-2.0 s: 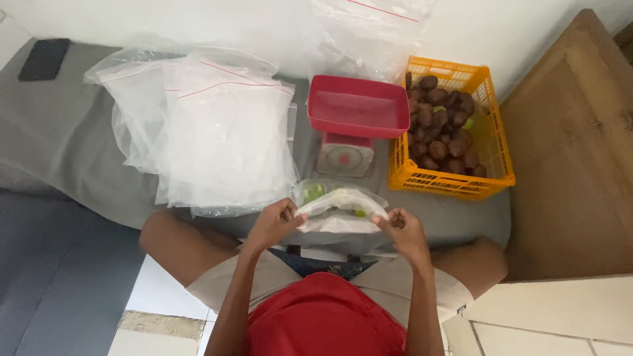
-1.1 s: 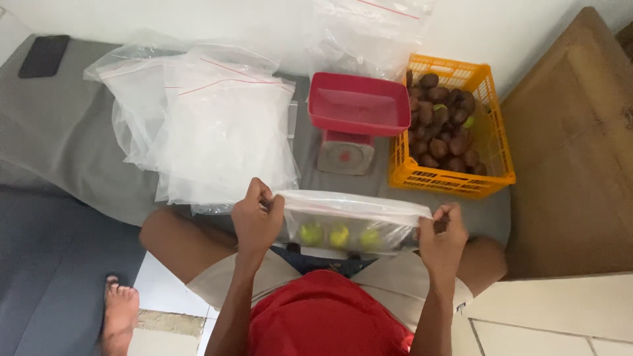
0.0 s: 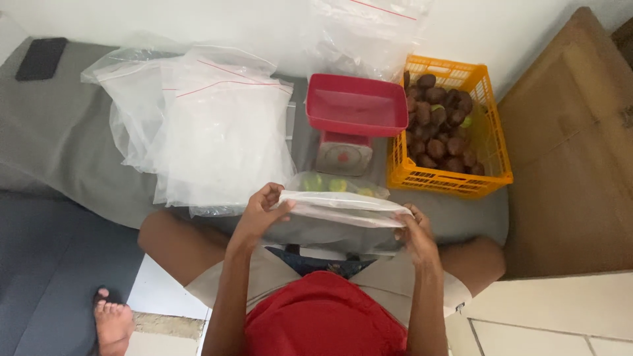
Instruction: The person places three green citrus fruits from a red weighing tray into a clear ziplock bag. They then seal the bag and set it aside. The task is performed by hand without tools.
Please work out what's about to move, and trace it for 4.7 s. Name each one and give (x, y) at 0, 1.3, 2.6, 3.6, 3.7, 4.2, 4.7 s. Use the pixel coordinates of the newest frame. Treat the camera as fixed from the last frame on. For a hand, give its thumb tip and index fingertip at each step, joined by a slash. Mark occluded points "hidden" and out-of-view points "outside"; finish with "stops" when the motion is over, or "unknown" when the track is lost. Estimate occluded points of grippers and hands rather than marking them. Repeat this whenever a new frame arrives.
left hand: (290, 203)/(285, 195) (290, 218)/(281, 215) (273, 192)/(273, 184) (302, 212)/(298, 209) (306, 218)/(300, 211) (311, 209)/(303, 211) (285, 183)/(278, 183)
right hand: (397, 213)/(401, 211) (394, 222)/(401, 221) (426, 206)/(430, 202) (403, 221)/(397, 211) (403, 217)/(403, 209) (384, 214)/(394, 215) (414, 195)/(425, 199)

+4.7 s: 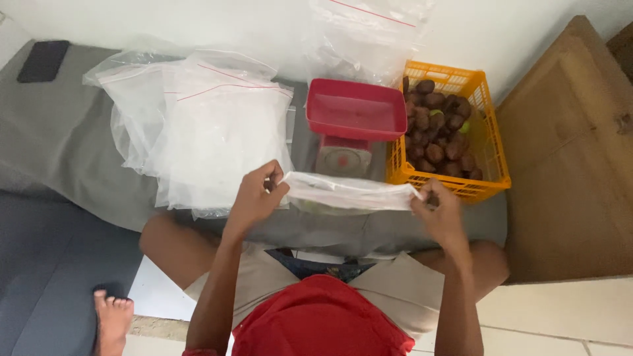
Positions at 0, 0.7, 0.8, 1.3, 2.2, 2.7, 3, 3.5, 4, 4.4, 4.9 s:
clear ziplock bag with three green citrus fruits: (346, 196) (352, 176) (352, 172) (356, 169) (349, 173) (354, 176) (353, 178) (356, 181) (359, 168) (365, 160) (366, 161)
left hand: (284, 185)/(277, 184) (287, 145)/(282, 143) (285, 142)/(283, 139) (298, 143)/(299, 134) (267, 145)/(283, 148) (293, 166)/(297, 163) (310, 177)/(303, 171) (294, 159)/(290, 153) (290, 121)/(291, 117) (298, 123)/(295, 121) (305, 125)/(311, 137)
right hand: (412, 197)/(423, 201) (443, 167)/(445, 160) (446, 163)/(445, 156) (438, 159)/(436, 155) (433, 166)/(423, 169) (415, 180)/(425, 177) (401, 183)/(414, 179) (436, 173)/(438, 155) (453, 150)/(456, 135) (452, 147)/(454, 139) (439, 155)/(443, 153)

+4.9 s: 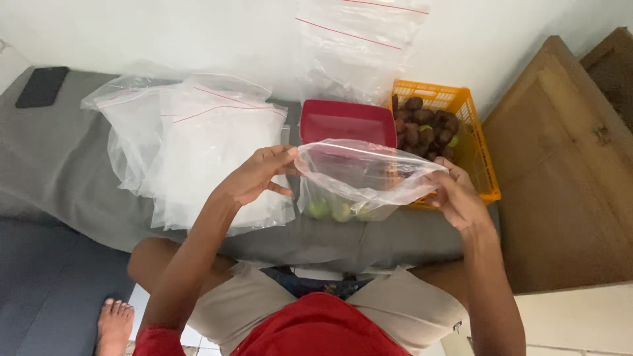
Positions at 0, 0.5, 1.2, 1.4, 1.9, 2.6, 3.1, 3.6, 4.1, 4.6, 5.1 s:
clear ziplock bag with three green citrus fruits: (358, 181) (357, 183) (353, 189) (357, 185) (356, 185) (358, 178) (360, 182) (357, 185) (355, 181) (359, 194) (361, 197)
left hand: (297, 149)/(304, 159) (291, 164)/(300, 158) (291, 174)/(288, 164) (288, 157)/(291, 155) (295, 135)/(306, 132) (286, 134)/(291, 132) (284, 142)/(290, 156) (288, 153)/(280, 146) (288, 144)/(268, 133) (313, 165)/(296, 152) (310, 172)/(310, 166)
right hand: (427, 173)/(432, 171) (436, 170)/(429, 166) (439, 180)/(450, 178) (456, 180)/(464, 174) (457, 164)/(458, 170) (461, 162)/(447, 165) (455, 172)/(453, 173) (456, 163)/(449, 156) (453, 143)/(448, 152) (340, 181)/(342, 154) (339, 178)/(342, 168)

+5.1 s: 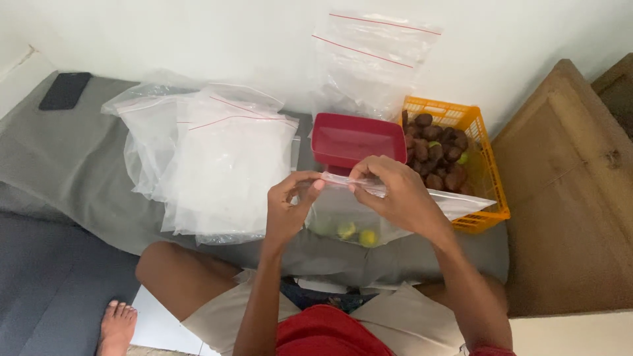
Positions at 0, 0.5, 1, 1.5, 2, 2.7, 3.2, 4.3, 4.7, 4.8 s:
left hand: (322, 182)/(322, 176) (322, 179)/(322, 179) (322, 179)/(321, 180) (322, 180)/(322, 180) (322, 180)/(323, 181) (317, 178)/(318, 179) (319, 180)/(320, 181) (327, 183)/(322, 190) (329, 186)/(328, 188) (323, 184)/(322, 187)
right hand: (350, 189)/(353, 180) (339, 188)/(341, 179) (336, 188)/(343, 186) (334, 187)/(341, 181) (335, 186)/(339, 180) (346, 185)/(350, 185) (338, 188)/(342, 182) stops

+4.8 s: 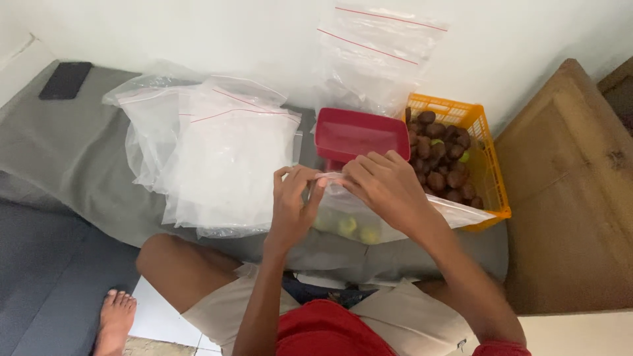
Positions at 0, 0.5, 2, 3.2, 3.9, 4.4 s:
right hand: (342, 181)/(349, 179) (343, 183)/(354, 185) (352, 189)/(360, 188) (340, 187)/(347, 184) (355, 191)/(363, 190) (364, 193)/(367, 193)

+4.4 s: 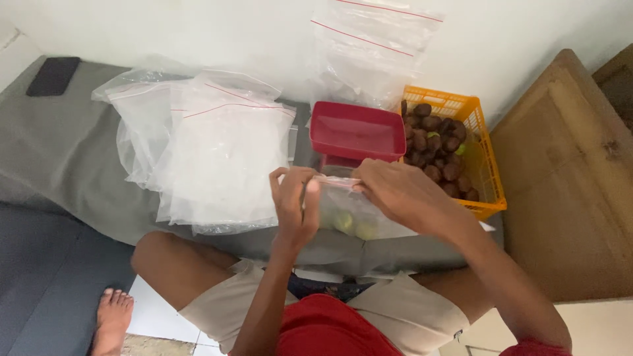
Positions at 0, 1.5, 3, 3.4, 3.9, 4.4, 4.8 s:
left hand: (315, 182)/(322, 179) (329, 169)/(318, 182) (321, 165)/(311, 181) (316, 164)/(310, 178) (314, 163)/(308, 179) (316, 163)/(310, 178) (310, 163)/(303, 182)
right hand: (357, 187)/(360, 187) (368, 192)/(378, 192) (387, 197)/(404, 202) (396, 198)/(409, 201) (403, 198)/(417, 205) (411, 200)/(423, 205) (420, 202)/(423, 203)

